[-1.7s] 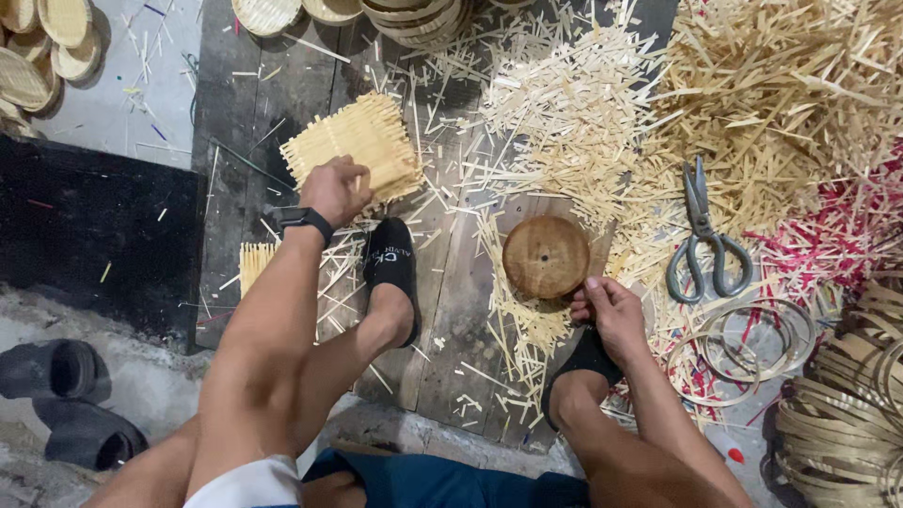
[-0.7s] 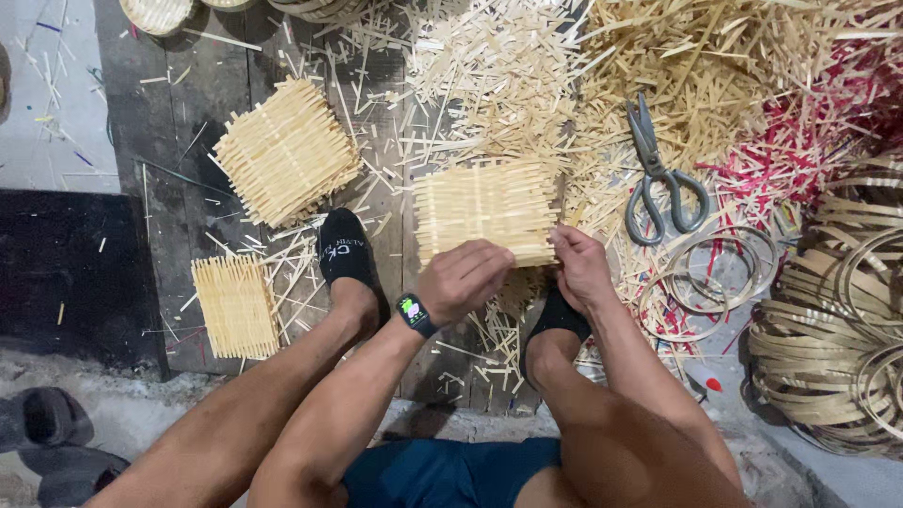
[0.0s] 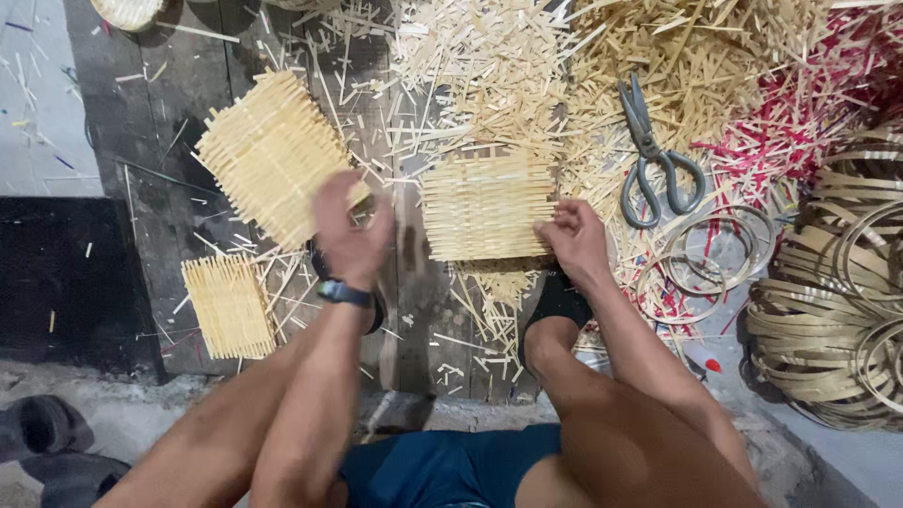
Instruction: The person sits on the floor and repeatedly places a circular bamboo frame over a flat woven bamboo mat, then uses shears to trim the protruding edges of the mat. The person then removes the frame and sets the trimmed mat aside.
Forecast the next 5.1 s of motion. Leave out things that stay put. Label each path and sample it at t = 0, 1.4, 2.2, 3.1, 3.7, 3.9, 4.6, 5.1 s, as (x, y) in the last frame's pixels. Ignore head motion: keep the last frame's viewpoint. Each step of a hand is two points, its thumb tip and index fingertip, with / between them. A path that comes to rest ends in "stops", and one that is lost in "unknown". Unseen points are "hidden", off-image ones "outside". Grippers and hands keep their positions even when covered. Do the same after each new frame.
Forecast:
bamboo ring: (681, 286) (681, 286) (681, 286) (676, 344) (524, 452) (508, 410) (462, 280) (490, 222)
left hand: (381, 199)/(353, 176) (483, 261)/(480, 263) (463, 272)/(461, 272) (604, 252)/(624, 247) (445, 173)/(472, 263) (429, 177)/(465, 253) (430, 163)/(413, 187) (451, 184)/(446, 174)
right hand: (537, 223)/(550, 209) (531, 226)/(545, 220) (568, 234)/(579, 226) (635, 334)/(664, 292) (501, 295)/(497, 281) (479, 268)/(481, 250) (535, 172)/(555, 216) (543, 188)/(551, 179)

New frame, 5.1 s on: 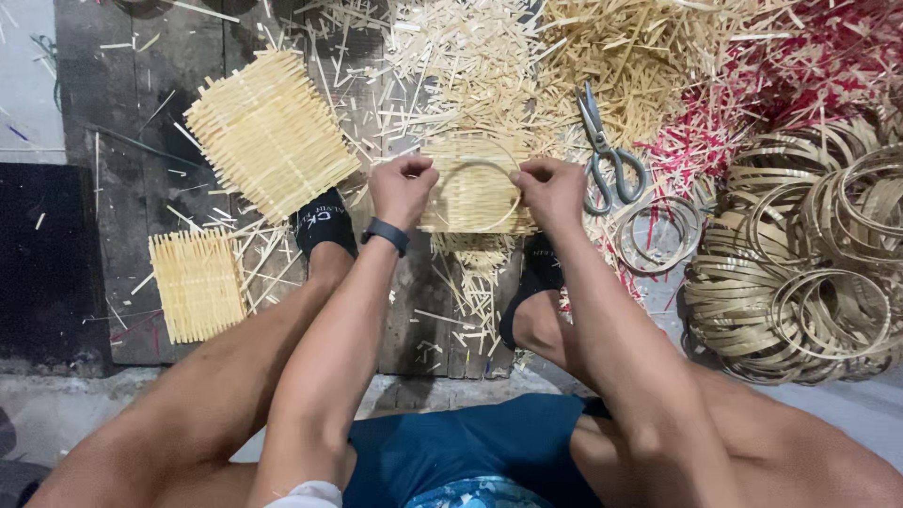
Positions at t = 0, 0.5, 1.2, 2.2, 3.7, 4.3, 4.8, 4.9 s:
metal shears: (602, 147) (602, 147) (602, 147) (602, 147) (602, 147) (588, 180) (552, 189) (552, 188)
left hand: (435, 168)/(429, 160) (430, 181)/(424, 174) (432, 186)/(424, 178) (477, 158)/(477, 152) (472, 209)/(473, 199) (501, 208)/(492, 161) (510, 207)/(484, 165) (506, 208)/(485, 166)
right hand: (515, 174)/(521, 168) (510, 183)/(516, 176) (512, 190)/(518, 184) (468, 240)/(464, 256) (681, 169)/(692, 162) (586, 212)/(597, 197) (557, 216)/(584, 198) (561, 211)/(584, 196)

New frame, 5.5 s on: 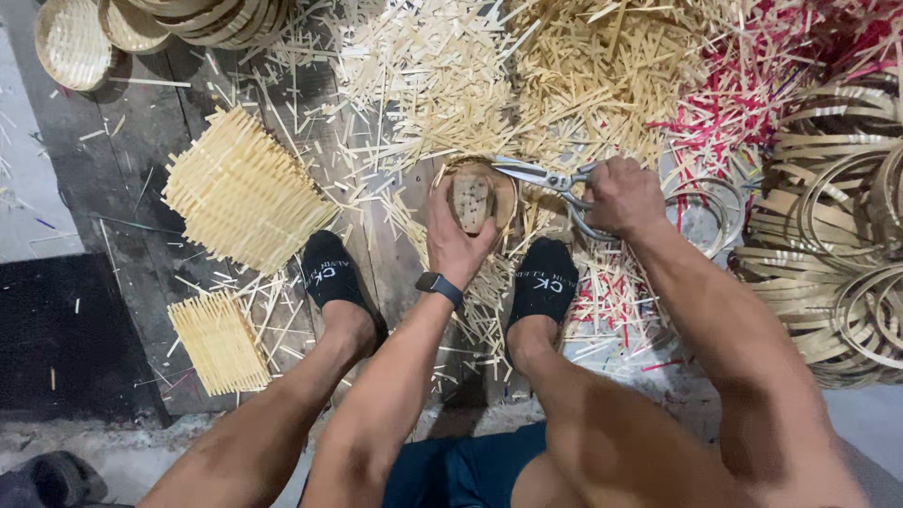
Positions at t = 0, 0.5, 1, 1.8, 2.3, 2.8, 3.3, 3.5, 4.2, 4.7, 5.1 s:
round wooden mold: (474, 200) (478, 206) (468, 204) (464, 202) (467, 205) (475, 209) (483, 216) (485, 222) (487, 214) (485, 205) (504, 210)
metal shears: (560, 183) (550, 184) (550, 184) (547, 184) (554, 185) (550, 181) (611, 143) (606, 135) stops
bamboo ring: (476, 202) (478, 206) (468, 205) (464, 202) (467, 205) (475, 209) (484, 216) (485, 220) (487, 216) (485, 205) (479, 205)
left hand: (487, 220)/(444, 178) (477, 228)/(465, 175) (475, 231)/(477, 180) (484, 234)/(479, 201) (477, 233)/(464, 181) (471, 241)/(491, 195) (473, 218)/(460, 191) (464, 195)/(459, 181) (447, 217)/(451, 222) (460, 224)/(463, 221) (478, 186)/(480, 184)
right hand: (589, 197)/(599, 184) (569, 205)/(599, 184) (570, 203)/(591, 184) (569, 201)/(591, 183) (569, 201)/(597, 181) (572, 202)/(594, 179) (598, 181)/(637, 155) (550, 207)/(562, 187) (524, 222)/(526, 232) (523, 206)/(524, 216) (495, 223)/(502, 207)

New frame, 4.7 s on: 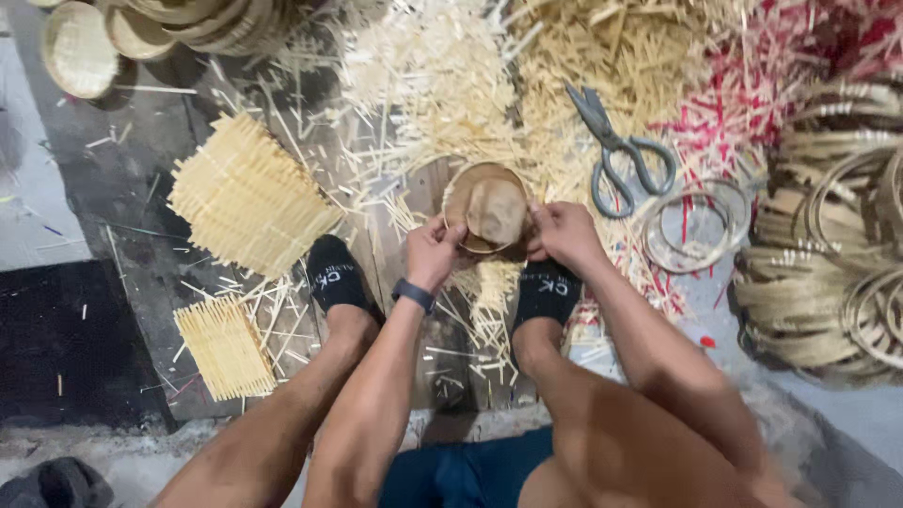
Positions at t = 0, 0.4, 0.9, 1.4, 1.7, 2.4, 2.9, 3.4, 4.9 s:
woven bamboo mat: hidden (479, 208) (307, 3) outside hidden hidden hidden hidden hidden
woven bamboo mat: (254, 198) (254, 198) (254, 198) (254, 198) (254, 198) (267, 190) (263, 174) (462, 218) (472, 232)
round wooden mold: (488, 207) (508, 212) (541, 209) (480, 210) (466, 203) (469, 199) (466, 203) hidden hidden
bamboo ring: (488, 207) (483, 207) (307, 3) outside hidden hidden hidden hidden hidden
left hand: (464, 227)/(467, 223) (482, 188)/(484, 186) (239, 43)/(284, 26) (463, 195)/(459, 193) (372, 183)/(331, 164) (235, 215)/(224, 219) (220, 206)/(200, 205) (427, 247)/(383, 217) (470, 242)/(472, 178)
right hand: (527, 208)/(528, 217) (499, 225)/(506, 209) (555, 215)/(542, 204) (524, 196)/(501, 195) (501, 205)/(498, 198) (513, 206)/(507, 212) (515, 204)/(509, 213) (509, 216)/(517, 191) (507, 213)/(517, 185)

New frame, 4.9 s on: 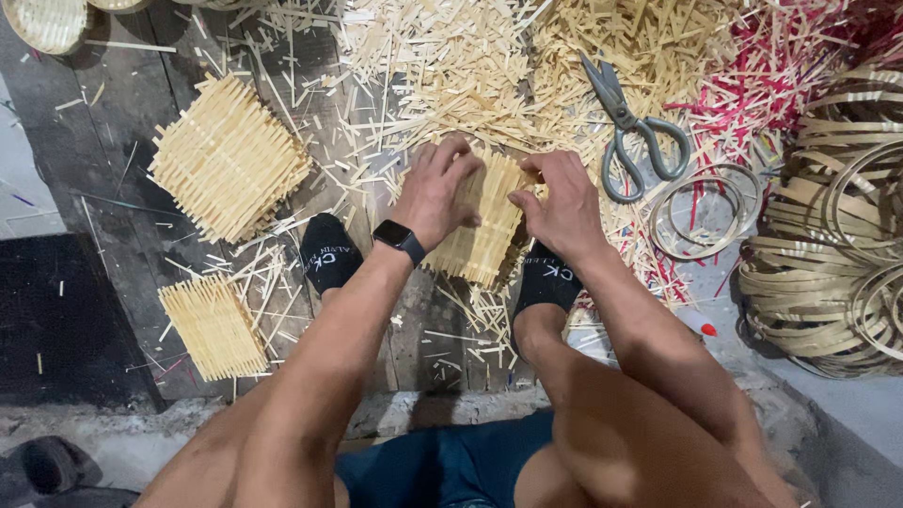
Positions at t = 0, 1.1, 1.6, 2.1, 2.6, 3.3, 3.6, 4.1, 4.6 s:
woven bamboo mat: (477, 214) (477, 212) (474, 215) (456, 208) (462, 194) (457, 196) (455, 198) (473, 210) (457, 220)
left hand: (473, 224)/(478, 157) (471, 223)/(473, 167) (471, 223)/(481, 167) (439, 250)/(420, 254) (419, 210)/(410, 200) (460, 246)/(457, 247) (459, 246)/(454, 245) (448, 255)/(445, 253) (495, 292)/(498, 292)
right hand: (514, 195)/(527, 166) (514, 197)/(522, 166) (514, 201)/(514, 169) (485, 174)/(501, 146) (510, 199)/(522, 189) (513, 200)/(533, 200) (511, 202)/(532, 204) (541, 204)/(555, 197) (719, 227)/(738, 226)

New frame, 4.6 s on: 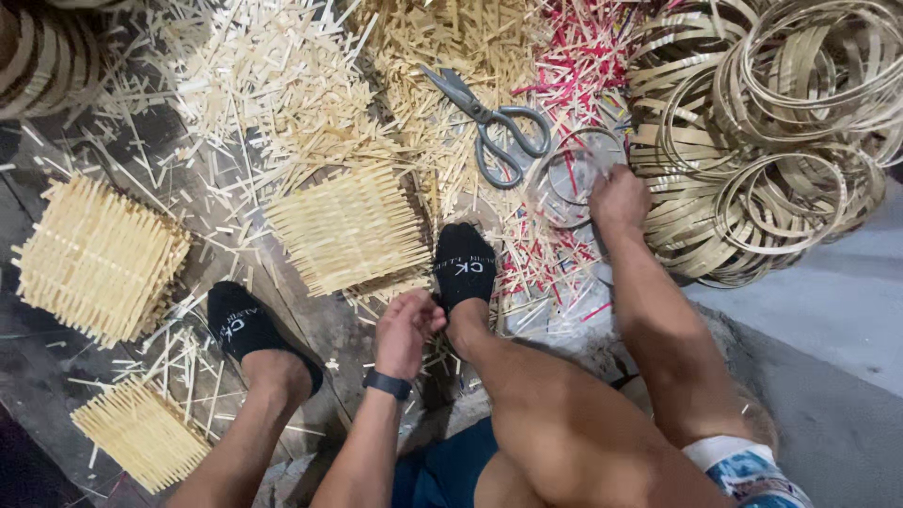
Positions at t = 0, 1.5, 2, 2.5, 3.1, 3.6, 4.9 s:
bamboo ring: (578, 179) hidden (234, 278) (324, 295) (306, 282) (351, 212) (357, 202)
left hand: (419, 296)/(423, 295) (252, 213)/(332, 290) (101, 206)/(162, 207) (234, 183)/(232, 227) (211, 182)/(220, 232) (311, 209)/(304, 207) (321, 206)/(312, 201)
right hand: (599, 176)/(614, 171) (354, 314)/(352, 300) (348, 109)/(335, 169) (340, 160)/(385, 198) (378, 155)/(384, 217) (396, 176)/(402, 168) (405, 176)/(409, 166)

